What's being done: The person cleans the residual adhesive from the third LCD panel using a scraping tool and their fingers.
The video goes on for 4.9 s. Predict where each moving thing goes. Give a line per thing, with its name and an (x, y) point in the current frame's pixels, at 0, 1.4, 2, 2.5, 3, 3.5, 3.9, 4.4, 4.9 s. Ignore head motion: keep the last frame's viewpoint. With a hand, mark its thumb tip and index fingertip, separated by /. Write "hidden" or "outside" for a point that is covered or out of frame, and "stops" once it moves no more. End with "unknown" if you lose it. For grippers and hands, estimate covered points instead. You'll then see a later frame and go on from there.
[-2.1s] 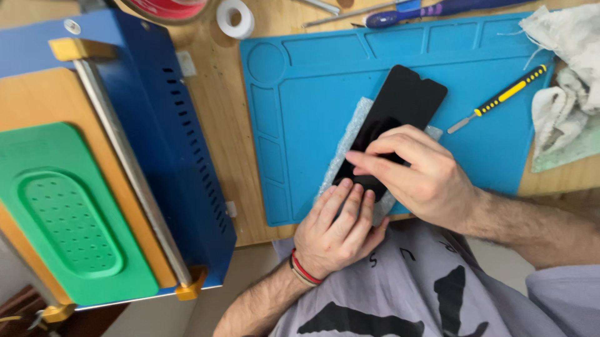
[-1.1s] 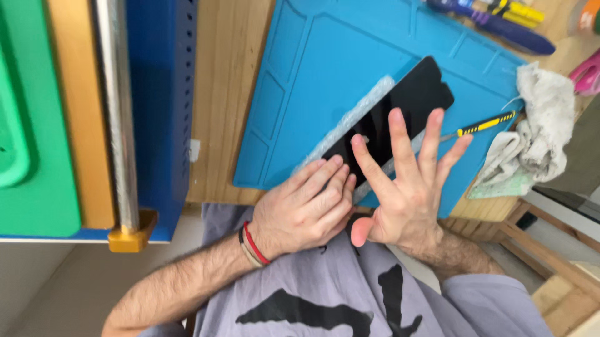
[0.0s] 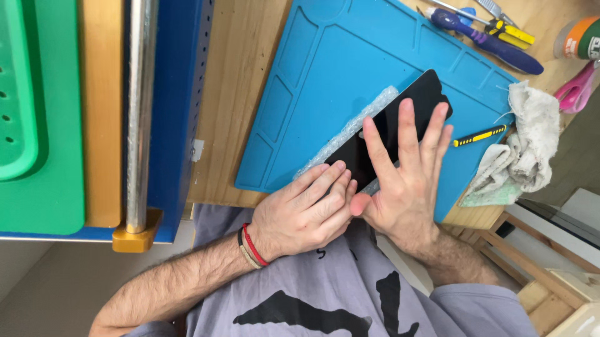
black LCD panel with metallic back and orange flex cable: (384, 142) (385, 128) (386, 132) (386, 133) (383, 137) (399, 138) (405, 138) (497, 192) (510, 189)
left hand: (354, 206)/(354, 187) (353, 202)/(356, 182) (356, 200)/(356, 185) (348, 199)/(351, 186) (362, 216)/(356, 186) (391, 195)/(373, 149) (380, 180)/(380, 141) (468, 208)/(472, 215) (481, 220)/(496, 239)
right hand: (353, 211)/(364, 121) (363, 189)/(366, 123) (394, 131)/(367, 139) (357, 165)/(356, 139) (372, 123)/(374, 126) (482, 104)/(450, 94) (422, 118)/(436, 85) (542, 180)/(553, 190) (546, 185)/(557, 186)

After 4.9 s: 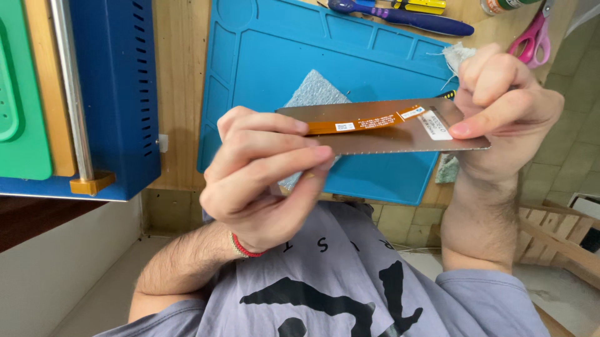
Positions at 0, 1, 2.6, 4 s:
black LCD panel with metallic back and orange flex cable: (380, 128) (368, 109) (222, 117) (284, 38)
left hand: (330, 149)/(321, 155) (358, 137)/(333, 118) (182, 86)/(288, 85) outside
right hand: (443, 128)/(462, 130) (503, 34)/outside unknown

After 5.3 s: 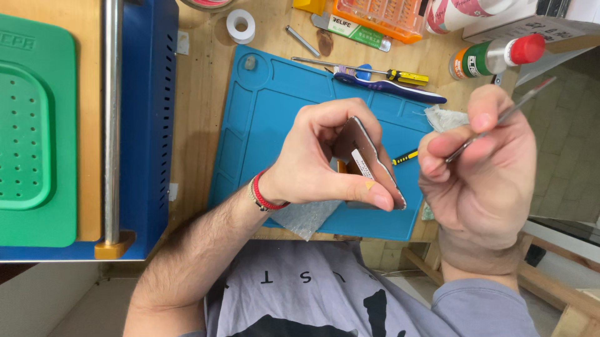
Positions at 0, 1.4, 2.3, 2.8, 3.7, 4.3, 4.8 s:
metal scalpel: (502, 119) (472, 149) (454, 125) (450, 123) (464, 140) (466, 138) (450, 119)
left hand: (391, 204)/(366, 153) (391, 202)/(386, 190) (392, 200)/(384, 189) stops
right hand: (485, 141)/(480, 134) (415, 187)/(439, 169) (411, 179)/(427, 163) (420, 180)/(429, 161) (408, 183)/(429, 171) (408, 179)/(431, 169) (409, 177)/(423, 167)

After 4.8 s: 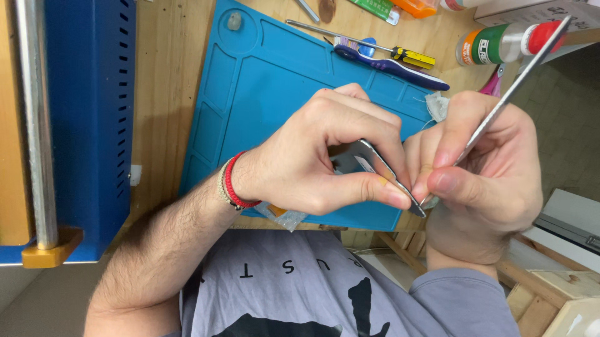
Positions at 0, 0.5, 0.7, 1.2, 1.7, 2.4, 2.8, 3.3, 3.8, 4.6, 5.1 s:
black LCD panel with metallic back and orange flex cable: (375, 168) (374, 167) (373, 166) (372, 164) (372, 162) (368, 159) (368, 143) (380, 142) (347, 110) (357, 108) (347, 100)
metal scalpel: (497, 110) (515, 121) (495, 112) (488, 113) (491, 111) (511, 126) (500, 156) (537, 162) (470, 141) (469, 142) (485, 140)
left hand: (411, 205)/(396, 193) (410, 207)/(399, 196) (410, 206)/(397, 195) (409, 204)/(395, 193) (409, 202)/(395, 190) (411, 197)/(396, 186) (416, 172)/(398, 167) (417, 140)/(411, 130) (405, 111)/(405, 116) (402, 117)/(412, 118) (399, 108)/(410, 111)
right hand: (433, 178)/(447, 165) (430, 186)/(453, 171) (437, 176)/(448, 163) (435, 174)/(445, 160) (442, 171)/(449, 158) (432, 174)/(457, 161) outside/(513, 155) (540, 119)/(486, 117) (457, 106)/(439, 120) (462, 106)/(439, 125) (433, 113)/(439, 116)

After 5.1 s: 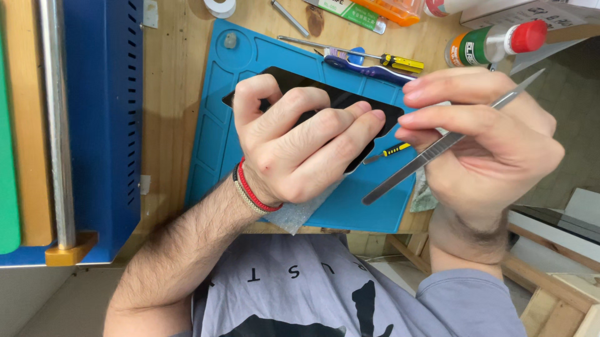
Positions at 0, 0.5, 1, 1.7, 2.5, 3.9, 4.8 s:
black LCD panel with metallic back and orange flex cable: (319, 108) (309, 101) (348, 123) (355, 136) (345, 123) (344, 119) (338, 124)
metal scalpel: (452, 138) (438, 140) (534, 149) (436, 164) (446, 146) (434, 150) (416, 153)
left hand: (363, 112)/(378, 115) (382, 128)/(383, 140) (377, 123)/(365, 117) (374, 123)/(374, 120) (375, 114)/(367, 112) (361, 113)/(356, 111) (352, 123)/(351, 111)
right hand: (402, 115)/(409, 118) (440, 122)/(418, 126) (463, 80)/(456, 87) (409, 108)/(395, 106) (399, 99)/(396, 100) (379, 106)/(378, 109) (374, 113)/(369, 113)

